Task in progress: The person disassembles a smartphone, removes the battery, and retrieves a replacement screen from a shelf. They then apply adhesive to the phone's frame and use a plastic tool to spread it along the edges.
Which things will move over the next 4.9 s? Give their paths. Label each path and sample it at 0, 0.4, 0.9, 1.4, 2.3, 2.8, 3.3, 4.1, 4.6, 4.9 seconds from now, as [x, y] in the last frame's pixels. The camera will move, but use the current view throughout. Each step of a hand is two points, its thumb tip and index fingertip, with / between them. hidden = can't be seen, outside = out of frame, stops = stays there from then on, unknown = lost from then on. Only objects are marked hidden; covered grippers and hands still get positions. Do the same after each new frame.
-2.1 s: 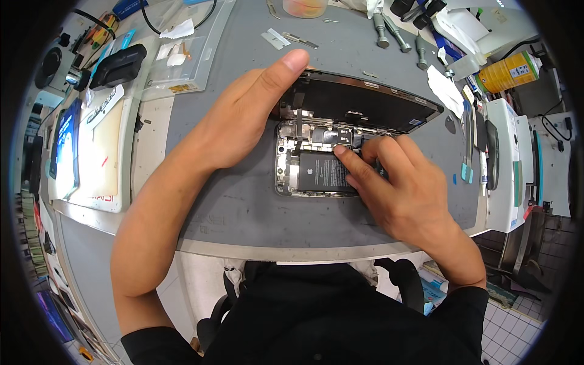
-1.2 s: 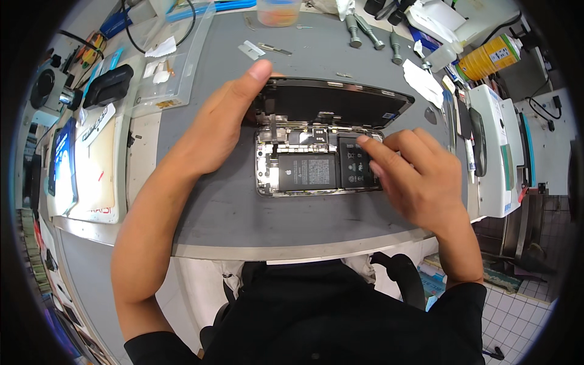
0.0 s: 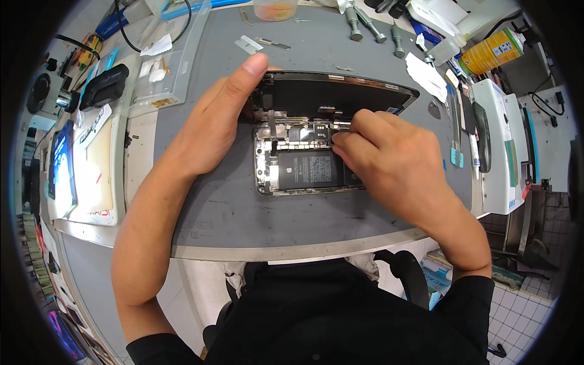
black smartphone: [318, 146] [318, 145] [319, 145] [319, 145] [319, 146] [319, 146] [320, 145] [331, 148] [325, 139] [319, 125]
left hand: [255, 54]/[286, 78] [257, 51]/[289, 78] [254, 45]/[291, 83] [254, 46]/[288, 80] [253, 49]/[289, 85] [257, 56]/[291, 83] [257, 51]/[293, 89] [284, 175]/[306, 120] [286, 168]/[290, 109] [285, 154]/[281, 93]
right hand: [347, 151]/[350, 145] [343, 153]/[345, 148] [361, 135]/[360, 127] [360, 153]/[349, 144] [367, 158]/[340, 142] [363, 158]/[347, 146] [352, 158]/[344, 148] [383, 166]/[389, 149] [356, 164]/[376, 119] [338, 160]/[353, 97]

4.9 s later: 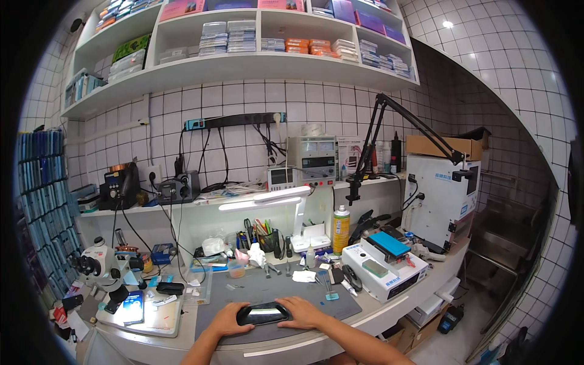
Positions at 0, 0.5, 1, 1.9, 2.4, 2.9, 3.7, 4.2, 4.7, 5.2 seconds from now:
left hand: [253, 327]/[247, 305] [254, 333]/[250, 309] [255, 342]/[250, 316] [255, 349]/[248, 320] [257, 352]/[247, 318] [257, 349]/[247, 316] [259, 347]/[249, 314] [260, 350]/[248, 322] [268, 346]/[250, 321] [257, 352]/[251, 324]
right hand: [277, 325]/[276, 299] [277, 326]/[274, 305] [285, 334]/[283, 309] [327, 336]/[321, 318] [333, 330]/[326, 313] [343, 329]/[336, 312] [336, 151]/[335, 137] [329, 16]/[325, 11] [325, 20]/[319, 13] [326, 4]/outside

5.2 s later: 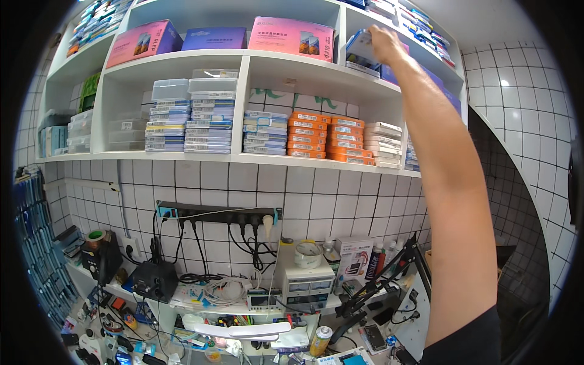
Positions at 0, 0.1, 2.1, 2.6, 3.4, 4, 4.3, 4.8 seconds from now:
blue and white screen box: [363, 48] [371, 43] [348, 363] outside outside outside outside outside
right hand: [374, 42]/[368, 31] [381, 29]/[375, 17] [385, 348]/[377, 327] outside outside outside outside outside

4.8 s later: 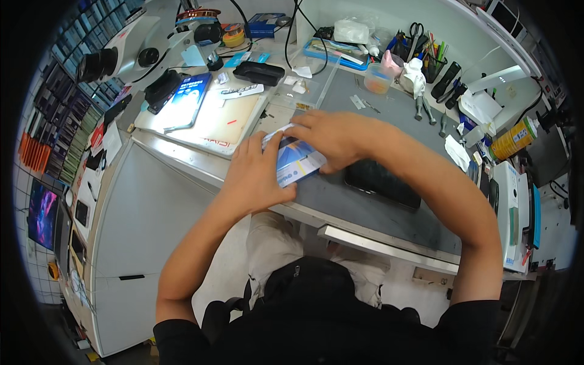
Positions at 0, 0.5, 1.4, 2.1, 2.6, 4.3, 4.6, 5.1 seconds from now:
blue and white screen box: [297, 155] [291, 153] [228, 125] [233, 95] [234, 104] [247, 81] [249, 90] [249, 111]
black replacement screen: hidden hidden hidden hidden hidden [237, 104] [217, 87] [221, 89]
black plastic tray: [258, 73] [258, 73] [258, 73] [270, 55] [274, 57] stops
left hand: [287, 185]/[276, 131] [286, 182]/[274, 133] [222, 164]/[199, 121] [238, 127]/[208, 100] [244, 122]/[210, 84] [223, 99]/[217, 91] [197, 105]/[192, 104] [213, 90]/[219, 92]
right hand: [322, 166]/[289, 134] [318, 169]/[288, 136] [281, 107]/[261, 83] [282, 69]/[282, 60] [259, 112]/[224, 88] [269, 47]/[273, 50] [263, 53]/[264, 53] [272, 106]/[259, 84]

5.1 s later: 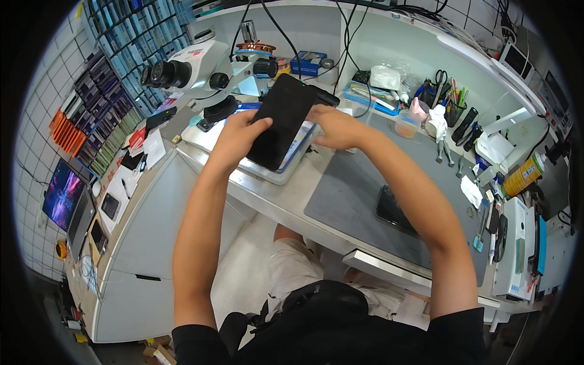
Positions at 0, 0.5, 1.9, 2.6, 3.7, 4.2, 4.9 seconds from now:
black smartphone: [394, 209] [394, 209] [412, 211] [403, 206] stops
blue and white screen box: [297, 143] [285, 142] stops
left hand: [271, 120]/[275, 123] [275, 122]/[264, 123] [404, 168]/[395, 178] [404, 165]/[386, 182] stops
right hand: [317, 142]/[306, 120] [390, 154]/[381, 137] [445, 207]/[450, 196] [408, 216]/[411, 217] [417, 217]/[420, 216] [418, 220]/[421, 220] [411, 212]/[415, 212]

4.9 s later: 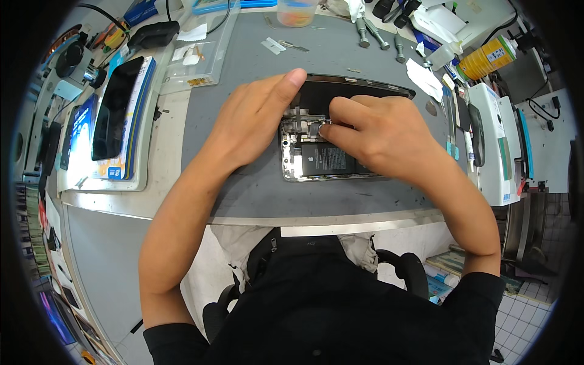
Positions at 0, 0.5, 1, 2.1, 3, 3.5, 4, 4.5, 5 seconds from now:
black smartphone: [330, 146] [333, 147] [334, 146] [319, 145] [314, 148] [304, 146] [306, 143] [308, 148] [308, 149]
left hand: [300, 67]/[285, 104] [300, 66]/[286, 105] [298, 65]/[286, 105] [301, 63]/[290, 102] [300, 63]/[296, 98] [301, 64]/[299, 96] [302, 63]/[289, 103] stops
right hand: [343, 137]/[351, 136] [338, 133]/[346, 132] [337, 128]/[339, 127] [340, 137]/[342, 136] [324, 136]/[327, 132] [327, 141]/[326, 139] [325, 135]/[327, 132] [308, 138]/[313, 135] [307, 136]/[312, 135]

